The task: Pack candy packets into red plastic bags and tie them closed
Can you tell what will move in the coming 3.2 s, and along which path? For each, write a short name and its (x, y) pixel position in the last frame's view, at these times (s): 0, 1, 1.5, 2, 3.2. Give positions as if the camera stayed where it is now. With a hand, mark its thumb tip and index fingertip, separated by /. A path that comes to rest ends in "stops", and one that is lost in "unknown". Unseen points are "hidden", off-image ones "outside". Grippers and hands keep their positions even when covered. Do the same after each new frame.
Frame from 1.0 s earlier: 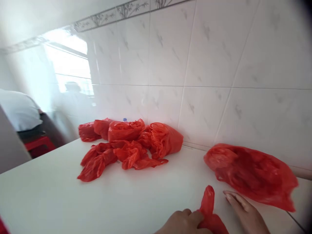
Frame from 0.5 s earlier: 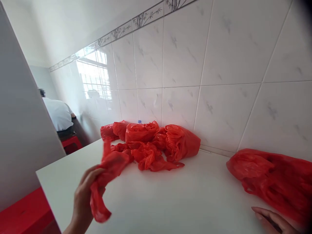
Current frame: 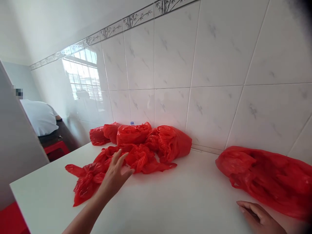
empty red plastic bag: hidden (222, 195) (221, 189) (228, 203) (211, 194)
small crumpled bundle of red plastic bags: (138, 157) (198, 158) (199, 155) (199, 150) (201, 155)
left hand: (131, 167)/(128, 154) (213, 181)/(207, 163) (210, 170)/(205, 159) (205, 159)/(195, 147) (186, 179)/(190, 178)
right hand: (242, 207)/(239, 205) (235, 212)/(228, 204) (246, 214)/(235, 209) outside outside

